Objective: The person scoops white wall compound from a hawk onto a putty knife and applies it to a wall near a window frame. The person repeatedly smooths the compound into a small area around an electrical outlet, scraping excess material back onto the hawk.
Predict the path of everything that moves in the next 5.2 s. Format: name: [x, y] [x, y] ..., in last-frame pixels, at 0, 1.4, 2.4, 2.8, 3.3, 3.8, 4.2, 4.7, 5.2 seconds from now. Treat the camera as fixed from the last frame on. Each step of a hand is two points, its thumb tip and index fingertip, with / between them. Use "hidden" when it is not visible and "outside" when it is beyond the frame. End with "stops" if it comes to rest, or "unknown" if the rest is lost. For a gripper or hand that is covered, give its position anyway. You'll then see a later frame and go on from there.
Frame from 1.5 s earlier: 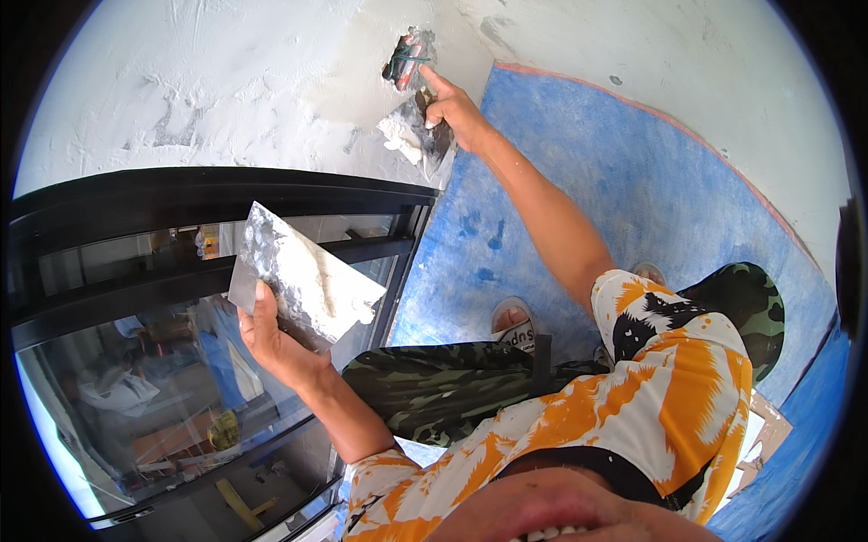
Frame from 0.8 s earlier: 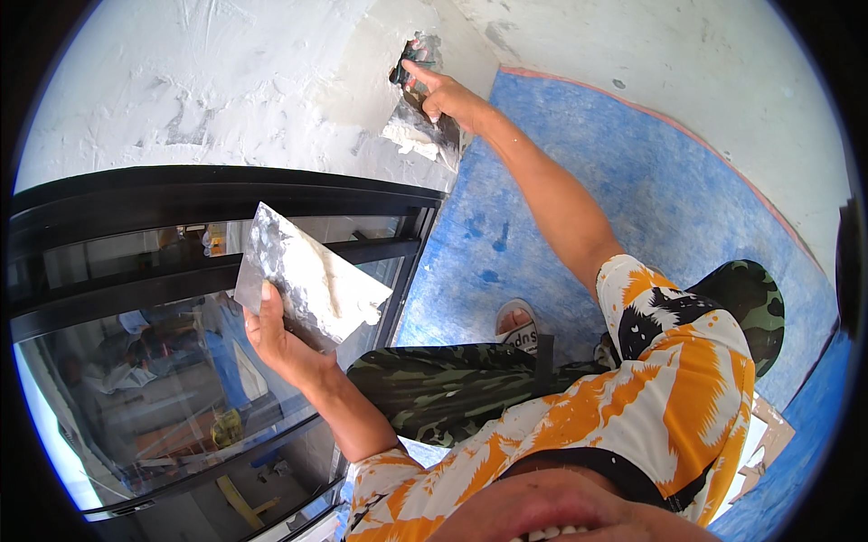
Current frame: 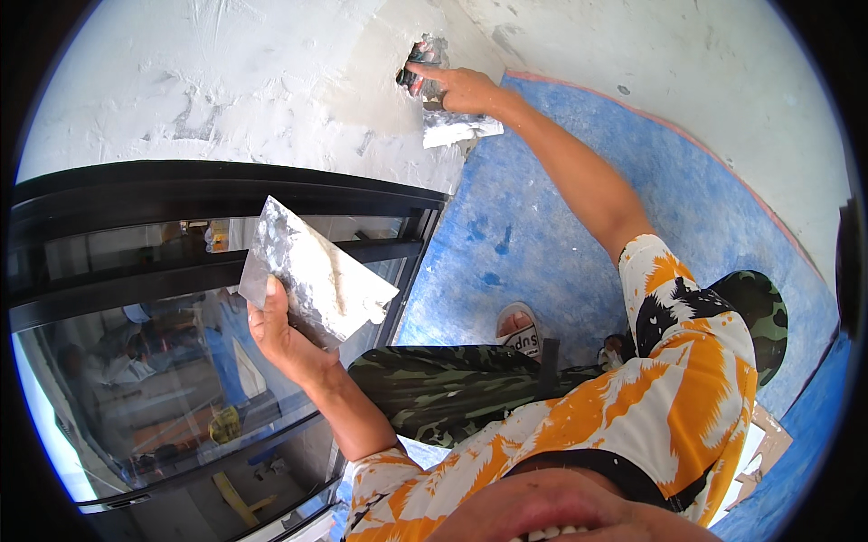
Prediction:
wide metal hawk plate: [312, 276] [313, 279] [322, 260] [345, 215] [296, 205] [298, 252] [301, 258] [304, 265] [306, 268]
putty knife: [457, 123] [435, 135] [443, 119] [405, 193] [476, 152] [436, 93] [459, 119] [451, 92] [450, 102]
left hand: [270, 283]/[267, 264] [271, 287]/[265, 268] [278, 264]/[279, 246] [317, 209]/[322, 196] [260, 210]/[263, 195] [250, 263]/[249, 243] [257, 267]/[256, 251] [263, 277]/[263, 258] [264, 278]/[264, 259]
right hand: [454, 103]/[411, 69] [439, 113]/[419, 59] [458, 127]/[448, 103] [445, 190]/[406, 201] [497, 158]/[475, 145] [444, 112]/[441, 84] [477, 121]/[467, 105] [448, 76]/[439, 72] [441, 86]/[431, 76]

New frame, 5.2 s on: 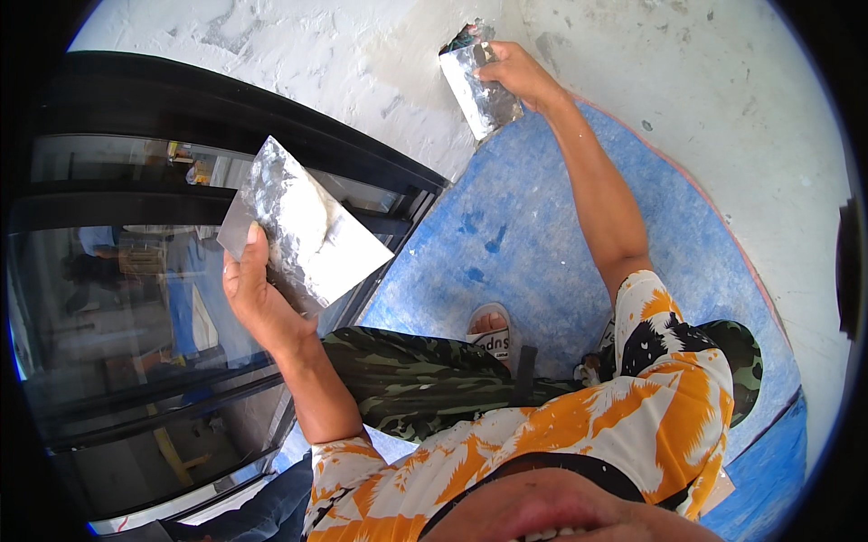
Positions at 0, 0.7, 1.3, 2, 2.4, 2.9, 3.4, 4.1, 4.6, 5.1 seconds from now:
wide metal hawk plate: [298, 228] [325, 203] [310, 227] [309, 241] [323, 223] [315, 230] [312, 237] [311, 233] [313, 240] [310, 249]
putty knife: [480, 89] [438, 163] [482, 72] [479, 76] [470, 74] [457, 56] [449, 56] [451, 62] [473, 99] [490, 105]
left hand: [250, 230]/[253, 208] [295, 197]/[309, 177] [263, 220]/[282, 194] [263, 234]/[280, 203] [272, 216]/[290, 188] [267, 221]/[284, 192] [262, 230]/[280, 200] [262, 228]/[279, 196] [265, 236]/[282, 206] [262, 247]/[279, 217]
right hand: [477, 72]/[468, 60] [483, 165]/[451, 154] [479, 54]/[469, 45] [488, 65]/[484, 43] [479, 66]/[478, 47] [480, 59]/[457, 51] [469, 51]/[449, 51] [487, 62]/[462, 66] [494, 95]/[450, 59] [484, 80]/[445, 51]

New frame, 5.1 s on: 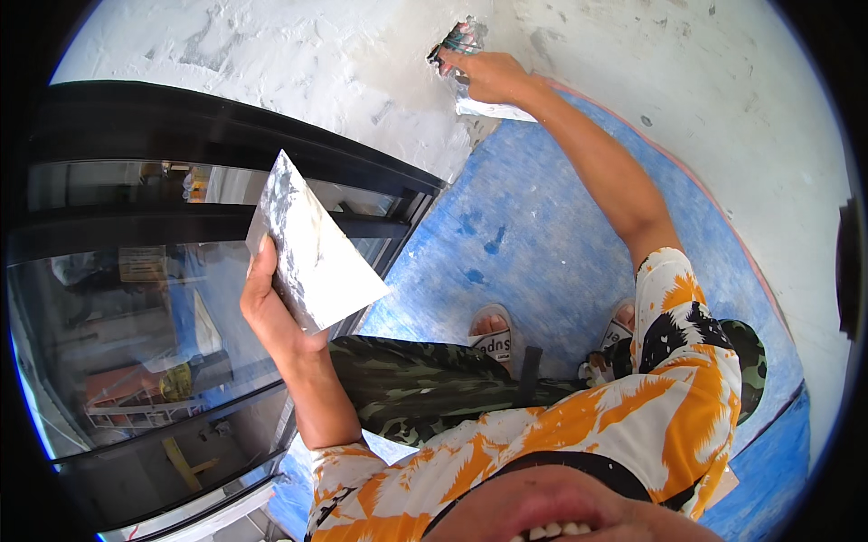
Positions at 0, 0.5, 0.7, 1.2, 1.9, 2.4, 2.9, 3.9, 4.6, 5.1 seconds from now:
wide metal hawk plate: [308, 248] [308, 250] [309, 252] [313, 251] [323, 237] [327, 237] [329, 228] [319, 222] [304, 244] [303, 234]
putty knife: [486, 106] [482, 110] [484, 109] [496, 117] [488, 118] [494, 103] [485, 106] [469, 125] [388, 151] [351, 125]
left hand: [260, 245]/[276, 216] [260, 244]/[275, 218] [261, 245]/[278, 218] [266, 245]/[284, 217] [274, 225]/[293, 199] [279, 227]/[297, 199] [284, 215]/[302, 191] [269, 213]/[286, 185] [257, 241]/[272, 211] [256, 232]/[271, 203]
right hand: [479, 81]/[439, 53] [492, 95]/[452, 56] [486, 87]/[444, 49] [484, 90]/[450, 45] [485, 97]/[452, 50] [480, 79]/[433, 51] [465, 86]/[426, 54] [484, 114]/[484, 104] [404, 154]/[390, 127] [373, 135]/[370, 105]

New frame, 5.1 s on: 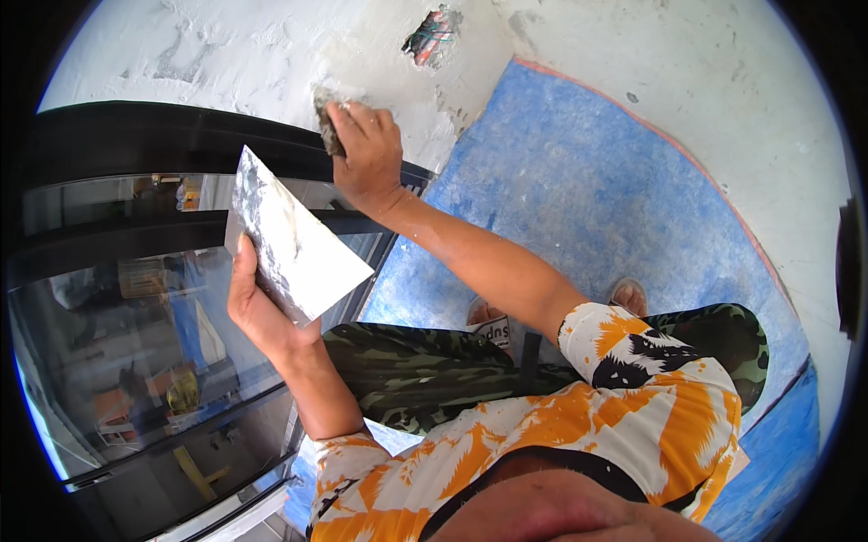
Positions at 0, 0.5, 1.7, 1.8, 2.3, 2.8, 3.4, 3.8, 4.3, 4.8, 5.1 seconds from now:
wide metal hawk plate: [287, 241] [297, 206] [316, 190] [278, 189] [284, 227] [294, 237] [301, 235] [296, 244] [299, 247] [306, 237] [301, 238]
putty knife: [328, 123] [427, 148] [440, 175] [463, 170] [460, 62] [447, 80] [441, 83] [445, 74] [467, 63] [444, 79] [469, 65]
left hand: [239, 244]/[251, 213] [256, 209]/[266, 189] [270, 187]/[271, 174] [242, 200]/[241, 188] [240, 240]/[238, 219] [247, 250]/[247, 230] [255, 249]/[253, 226] [251, 257]/[249, 235] [255, 261]/[253, 235] [256, 245]/[259, 223] [254, 246]/[259, 226]
right hand: [352, 131]/[347, 101] [448, 169]/[408, 159] [490, 176]/[442, 183] [496, 157]/[456, 149] [464, 78]/[458, 48] [455, 99]/[448, 68] [455, 99]/[442, 71] [452, 94]/[443, 64] [474, 77]/[463, 53] [449, 105]/[441, 78] [468, 95]/[463, 66]

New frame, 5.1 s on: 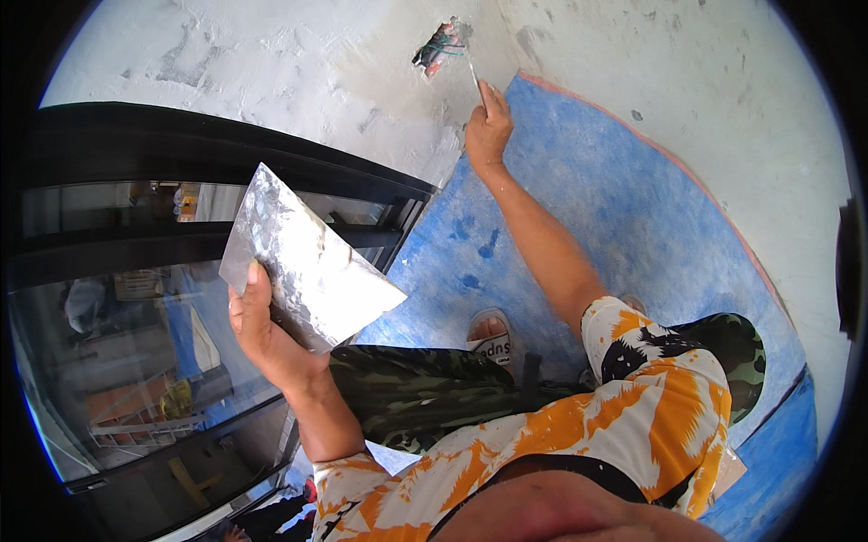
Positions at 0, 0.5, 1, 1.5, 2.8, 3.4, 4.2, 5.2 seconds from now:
wide metal hawk plate: [301, 262] [306, 264] [299, 254] [319, 235] [290, 254] [349, 215] [342, 209] [290, 260]
putty knife: [476, 79] [446, 87] [441, 103] [395, 203] [462, 79] [473, 149] [409, 206] [461, 80]
left hand: [251, 270]/[256, 247] [253, 270]/[260, 245] [248, 262]/[256, 237] [280, 234]/[296, 210] [244, 263]/[257, 230] [301, 220]/[315, 203] [292, 215]/[310, 195] [240, 258]/[258, 227]
right hand: [474, 110]/[470, 80] [455, 113]/[450, 85] [446, 123]/[444, 94] [433, 208]/[407, 200] [476, 67]/[460, 47] [488, 165]/[472, 136] [466, 229]/[410, 223] [459, 69]/[459, 49]

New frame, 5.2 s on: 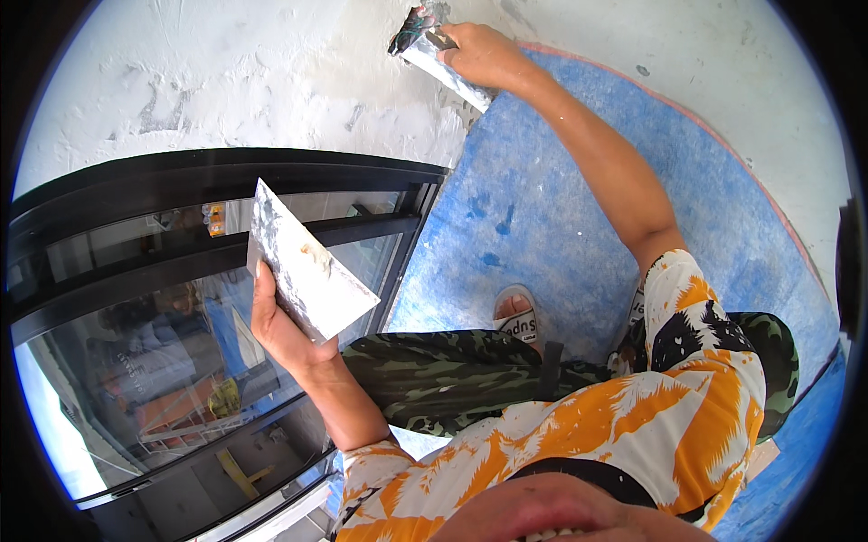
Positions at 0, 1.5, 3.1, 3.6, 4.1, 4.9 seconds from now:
wide metal hawk plate: [301, 266] [304, 270] [276, 233] [290, 243] [293, 248] [289, 267]
putty knife: [448, 65] [453, 62] [458, 34] [452, 19] [469, 49] [452, 38]
left hand: [255, 271]/[269, 241] [260, 274]/[270, 242] [233, 248]/[231, 226] [243, 257]/[242, 233] [248, 262]/[247, 235] [248, 278]/[248, 255]
right hand: [442, 55]/[440, 34] [452, 44]/[447, 40] [474, 53]/[466, 31] [471, 45]/[460, 20] [478, 73]/[466, 46] [459, 58]/[450, 31]

